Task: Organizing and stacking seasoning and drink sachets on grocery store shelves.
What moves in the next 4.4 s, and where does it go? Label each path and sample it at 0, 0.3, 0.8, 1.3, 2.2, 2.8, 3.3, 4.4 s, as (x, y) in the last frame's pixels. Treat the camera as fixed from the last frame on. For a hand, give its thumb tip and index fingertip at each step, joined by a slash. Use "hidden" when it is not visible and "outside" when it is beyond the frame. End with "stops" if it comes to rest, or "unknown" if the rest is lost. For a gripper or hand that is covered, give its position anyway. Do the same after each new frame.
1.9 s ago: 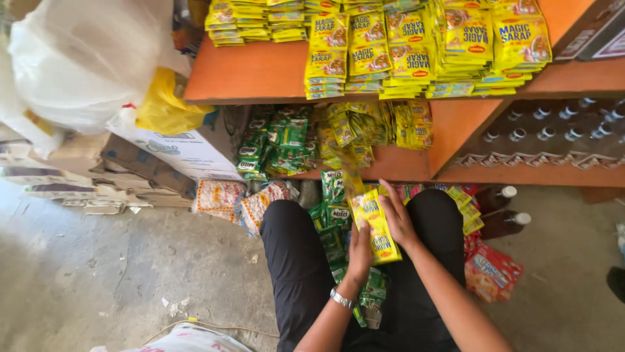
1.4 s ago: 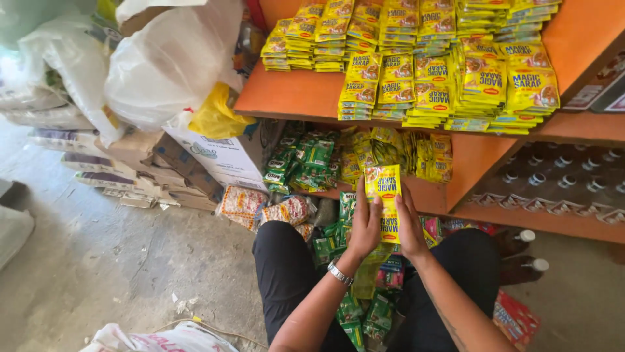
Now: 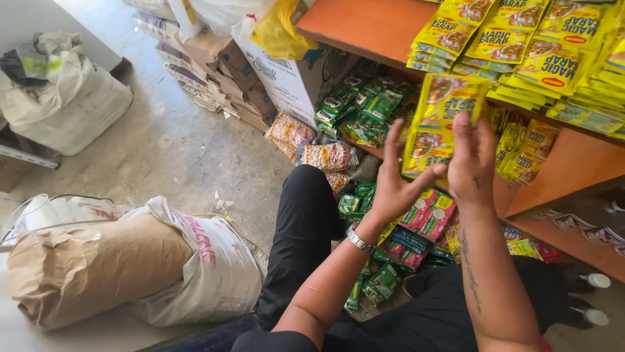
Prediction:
yellow Magic Sarap sachet strip: (444, 125) (466, 125) (499, 136) (418, 153) (385, 159) (380, 152) (394, 147) (462, 137)
left hand: (439, 166)/(393, 121) (428, 189)/(429, 179) (400, 193)/(399, 199) (348, 151)/(362, 145) (352, 142)/(366, 126) (373, 138)/(370, 126) (390, 141)/(375, 118) (399, 189)/(405, 185)
right hand: (463, 116)/(450, 108) (493, 124)/(477, 118) (522, 147)/(527, 102) (445, 135)/(430, 115) (392, 142)/(391, 123) (381, 153)/(391, 118) (393, 151)/(394, 127) (481, 135)/(479, 112)

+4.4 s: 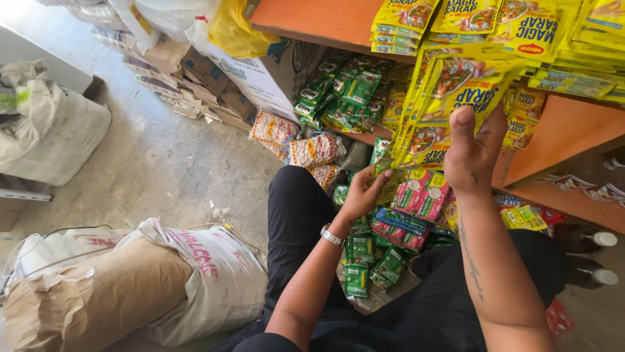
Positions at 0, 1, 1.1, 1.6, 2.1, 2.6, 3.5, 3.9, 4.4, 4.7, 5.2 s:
yellow Magic Sarap sachet strip: (447, 112) (376, 150) (372, 154) (364, 149) (364, 144) (407, 138) outside outside outside stops
left hand: (390, 173)/(396, 168) (323, 140)/(341, 128) (325, 139)/(346, 127) (324, 131)/(353, 114) (319, 117)/(348, 107) (398, 167)/(395, 101) outside outside outside (416, 123)/(420, 109) (377, 168)/(379, 164)
right hand: (465, 113)/(461, 85) (386, 134)/(376, 131) (379, 137)/(368, 133) (368, 137)/(367, 124) (362, 146)/(389, 83) (424, 111)/(444, 64) (570, 89)/(552, 48) (604, 85)/(578, 51) (534, 95)/(514, 77) (428, 116)/(420, 108) (432, 153)/(430, 153)

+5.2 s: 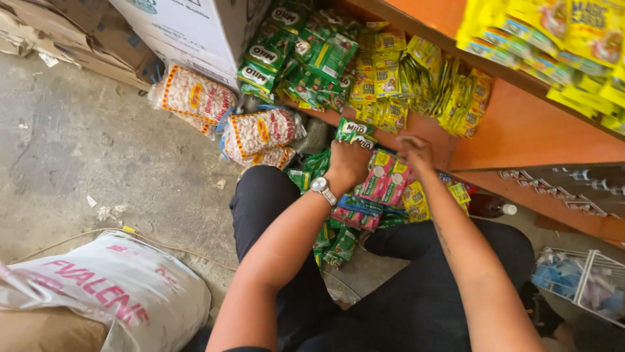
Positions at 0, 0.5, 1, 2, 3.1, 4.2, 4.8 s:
yellow Magic Sarap sachet strip: hidden hidden (375, 134) (418, 192) (435, 179) (497, 226) (589, 255)
left hand: (363, 163)/(362, 157) (365, 159)/(365, 151) (371, 174)/(384, 152) (408, 204)/(408, 205) (403, 178)/(410, 174) (414, 170)/(411, 171) (409, 189)/(403, 188)
right hand: (401, 139)/(398, 138) (409, 115)/(412, 111) (356, 203)/(353, 198) (463, 157)/(465, 151) (455, 193)/(466, 172) (585, 278)/(564, 260) outside

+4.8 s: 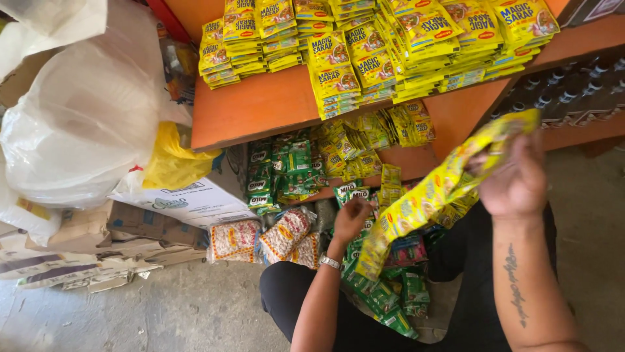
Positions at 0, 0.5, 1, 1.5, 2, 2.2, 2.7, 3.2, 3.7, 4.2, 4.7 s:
yellow Magic Sarap sachet strip: (454, 178) (387, 196) (370, 196) (361, 190) (365, 194) (382, 187) (443, 159) (419, 191) (386, 204) (369, 213) (358, 212)
left hand: (374, 209)/(375, 211) (370, 204)/(367, 183) (356, 203)/(367, 197) (355, 201)/(365, 196) (363, 207)/(365, 198) (377, 216)/(374, 205) (379, 216)/(377, 204) (343, 202)/(341, 216) (338, 192)/(363, 193) (342, 194)/(364, 186) (351, 198)/(356, 193)
right hand: (533, 141)/(520, 122) (390, 182)/(380, 171) (371, 190)/(368, 182) (367, 183)/(376, 178) (367, 193)/(361, 189) (383, 182)/(379, 172) (450, 155)/(453, 126) (432, 183)/(427, 163) (391, 193)/(384, 183) (374, 200)/(370, 196) (362, 207)/(376, 195)

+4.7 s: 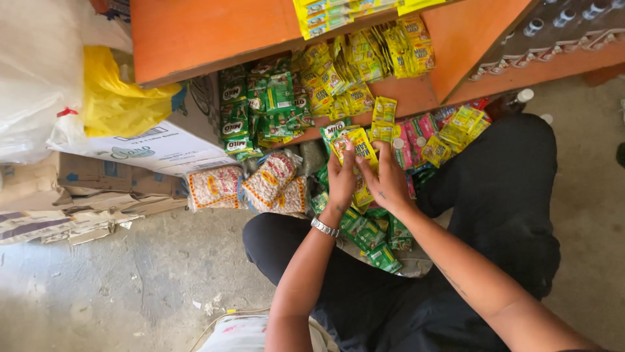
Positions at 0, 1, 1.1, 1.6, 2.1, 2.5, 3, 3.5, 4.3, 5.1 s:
yellow Magic Sarap sachet strip: (355, 161) (389, 138) (387, 139) (438, 107) (442, 122) (445, 130) (453, 139) (452, 178) (445, 192) (394, 202)
left hand: (348, 146)/(353, 139) (363, 156)/(378, 141) (368, 160)/(380, 146) (356, 149)/(355, 135) (395, 231)/(399, 222) outside/(545, 342) outside (389, 216)/(431, 216) (371, 181)/(383, 169) (368, 194)/(382, 178)
right hand: (360, 157)/(376, 141) (394, 138)/(392, 113) (395, 136)/(391, 115) (470, 121)/(473, 88) (501, 116)/(510, 77) (459, 122)/(458, 109) (468, 133)/(467, 114) (467, 172)/(459, 151) (489, 182)/(469, 162) (395, 189)/(396, 177)

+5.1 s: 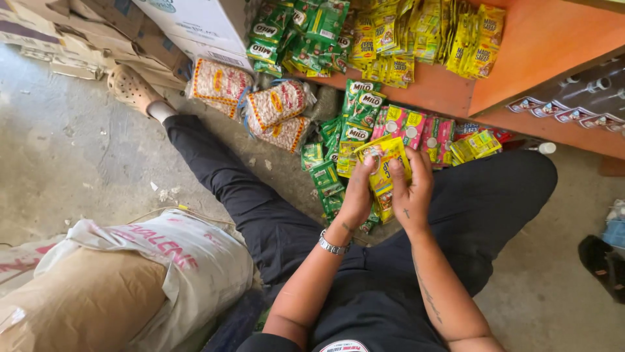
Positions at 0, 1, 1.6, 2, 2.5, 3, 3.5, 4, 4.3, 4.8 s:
yellow Magic Sarap sachet strip: (385, 174) (395, 185) (462, 196) (485, 202) (429, 190) (400, 186) (403, 178) (409, 176) (419, 178) (416, 172)
left hand: (363, 156)/(384, 149) (392, 169)/(386, 158) (379, 162)/(396, 174) (387, 159)/(408, 162) (371, 154)/(384, 137) (370, 151)/(399, 146) (420, 187)/(397, 146) (413, 182)/(384, 150) (386, 173)/(363, 144) (409, 192)/(399, 149)
right hand: (394, 160)/(400, 150) (401, 178)/(399, 159) (475, 222)/(479, 191) (562, 207)/(492, 172) (470, 187)/(456, 159) (418, 165)/(409, 151) (426, 157)/(421, 148) (423, 164)/(414, 152) (436, 188)/(429, 155) (437, 173)/(428, 152)

